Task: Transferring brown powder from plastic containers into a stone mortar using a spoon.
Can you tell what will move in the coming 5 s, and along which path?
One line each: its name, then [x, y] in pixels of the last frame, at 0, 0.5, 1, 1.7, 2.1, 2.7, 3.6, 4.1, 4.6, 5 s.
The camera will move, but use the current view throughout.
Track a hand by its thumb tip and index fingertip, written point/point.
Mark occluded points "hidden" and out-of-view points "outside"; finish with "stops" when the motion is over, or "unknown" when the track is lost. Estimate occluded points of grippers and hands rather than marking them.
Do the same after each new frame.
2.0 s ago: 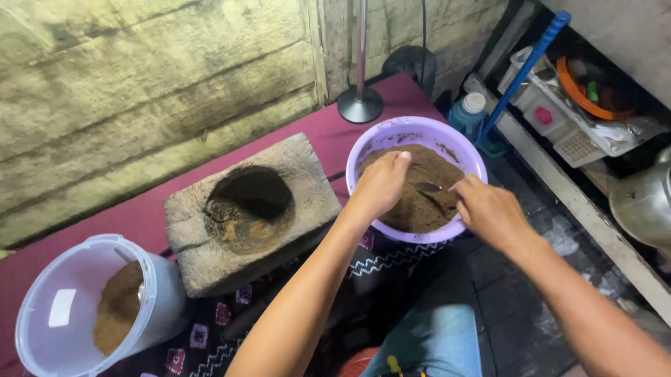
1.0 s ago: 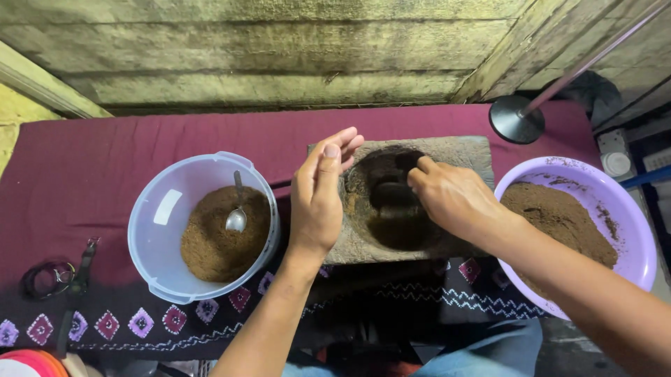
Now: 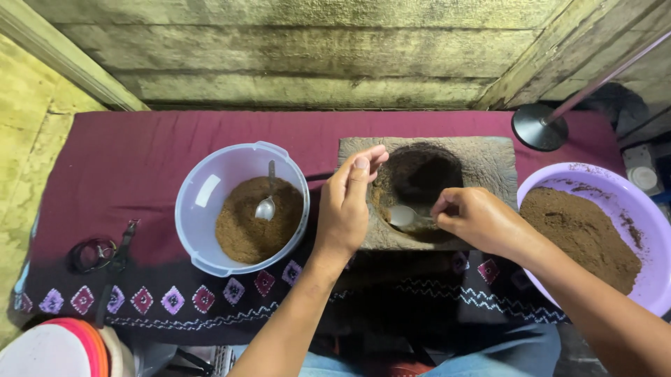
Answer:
metal spoon: [411, 218] [502, 211] [624, 266] [420, 209] [423, 189] [416, 218] [621, 264] [542, 225] [415, 213] [422, 203]
left hand: [361, 157]/[385, 149] [464, 165]/[482, 175] [653, 220]/[626, 202] [363, 144]/[382, 127] [408, 158]/[423, 157] [390, 158]/[406, 162] [643, 226]/[608, 212] [474, 171]/[483, 154] [376, 161]/[392, 148] [383, 154]/[396, 142]
right hand: [437, 220]/[438, 216] [545, 222]/[542, 228] [648, 295]/[645, 286] [439, 207]/[436, 208] [453, 197]/[443, 197] [443, 217]/[439, 216] [644, 292]/[639, 280] [578, 258]/[566, 247] [441, 218]/[440, 216] [446, 201]/[444, 200]

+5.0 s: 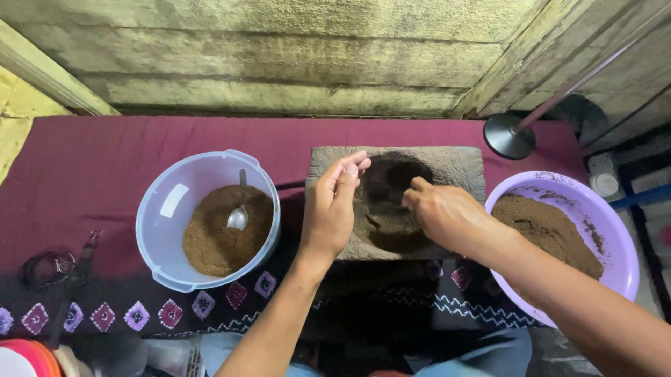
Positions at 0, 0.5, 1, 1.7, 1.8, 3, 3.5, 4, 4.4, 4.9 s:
metal spoon: [396, 213] [390, 220] [389, 224] [593, 244] [600, 260] [392, 210] [443, 218] [586, 276] [615, 277] [623, 290]
left hand: [353, 166]/[367, 154] [356, 167]/[371, 156] [349, 177]/[364, 165] [564, 207]/[569, 201] [594, 231]/[583, 218] [361, 161]/[370, 142] [425, 186]/[437, 169] [607, 285]/[611, 269] [535, 226]/[536, 202] [494, 204]/[490, 185]
right hand: [419, 210]/[418, 209] [416, 213]/[417, 209] [413, 223]/[414, 223] [646, 273]/[629, 267] [638, 289]/[628, 277] [419, 213]/[417, 214] [483, 228]/[471, 224] [610, 312]/[613, 296] [657, 308]/[649, 296] [656, 319]/[645, 301]

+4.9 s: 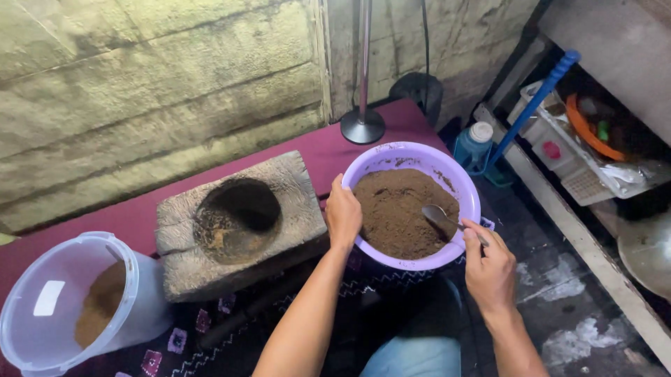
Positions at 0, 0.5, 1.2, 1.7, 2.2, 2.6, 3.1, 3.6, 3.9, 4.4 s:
metal spoon: [445, 220] [409, 236] [381, 196] [416, 206] [385, 209] [395, 240] [403, 227] [424, 221] [402, 234] [394, 206]
right hand: [470, 232]/[464, 221] [424, 250]/[417, 241] [396, 211]/[388, 208] [424, 222]/[421, 216] [400, 214]/[396, 210] [409, 253]/[405, 247] [420, 238]/[416, 237] [442, 226]/[435, 223] [418, 243]/[414, 241] [406, 222]/[402, 219]

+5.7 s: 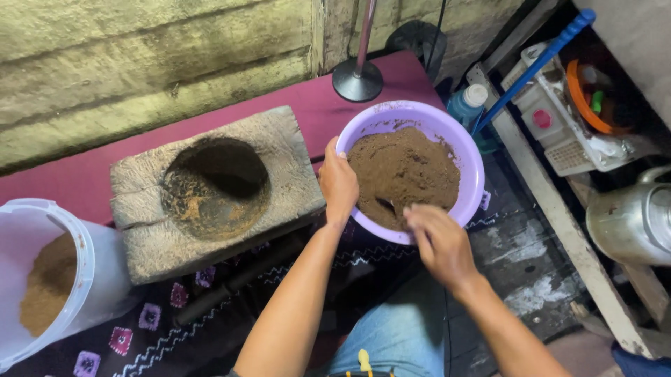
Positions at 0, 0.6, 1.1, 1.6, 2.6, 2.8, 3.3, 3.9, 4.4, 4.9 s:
metal spoon: [392, 207] [387, 141] [414, 134] [420, 193] [451, 178] [427, 175] [462, 175] [437, 193] [416, 191] [396, 171]
right hand: [410, 224]/[405, 220] [404, 152]/[399, 148] [435, 142]/[427, 144] [434, 201]/[428, 195] [465, 182]/[461, 178] [440, 189]/[436, 184] [473, 171]/[475, 173] [463, 211]/[454, 206] [428, 210]/[423, 206] [410, 191]/[402, 186]

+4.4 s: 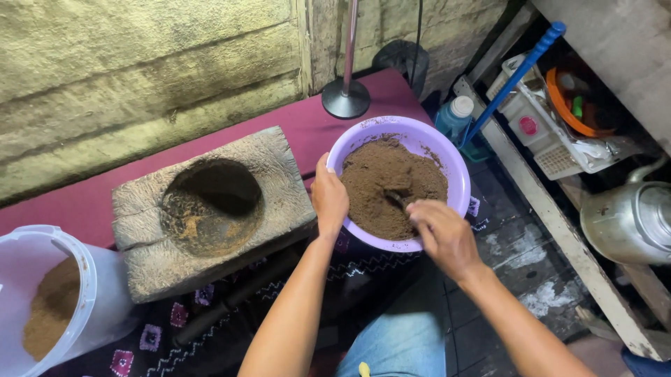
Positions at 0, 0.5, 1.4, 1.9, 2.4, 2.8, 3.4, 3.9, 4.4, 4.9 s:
metal spoon: [401, 201] [381, 182] [418, 183] [422, 214] [407, 161] [441, 180] [412, 190] [382, 192] [372, 162] [409, 144]
right hand: [413, 219]/[408, 215] [396, 201]/[388, 197] [427, 191]/[420, 188] [447, 237]/[440, 230] [422, 171]/[419, 168] [452, 187]/[450, 185] [426, 201]/[420, 198] [391, 205]/[388, 204] [382, 174]/[376, 175] [431, 155]/[423, 152]

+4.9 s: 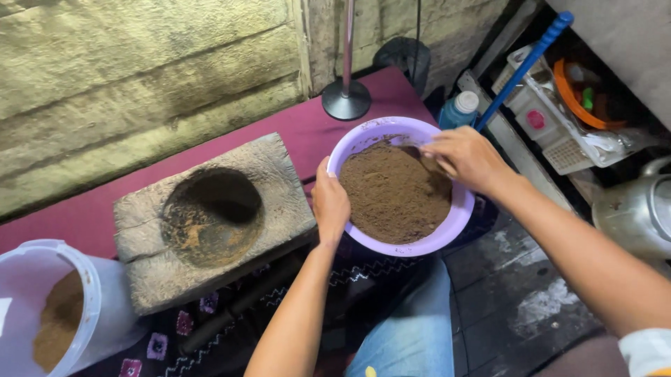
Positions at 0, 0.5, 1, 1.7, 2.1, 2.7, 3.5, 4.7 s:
metal spoon: [411, 145] [415, 197] [450, 208] [401, 196] [381, 183] [400, 140] [367, 206] [372, 213]
right hand: [434, 155]/[425, 152] [428, 215]/[421, 210] [457, 200]/[460, 202] [422, 216]/[416, 210] [397, 194]/[392, 187] [415, 140]/[411, 138] [385, 220]/[379, 217] [395, 223]/[388, 219]

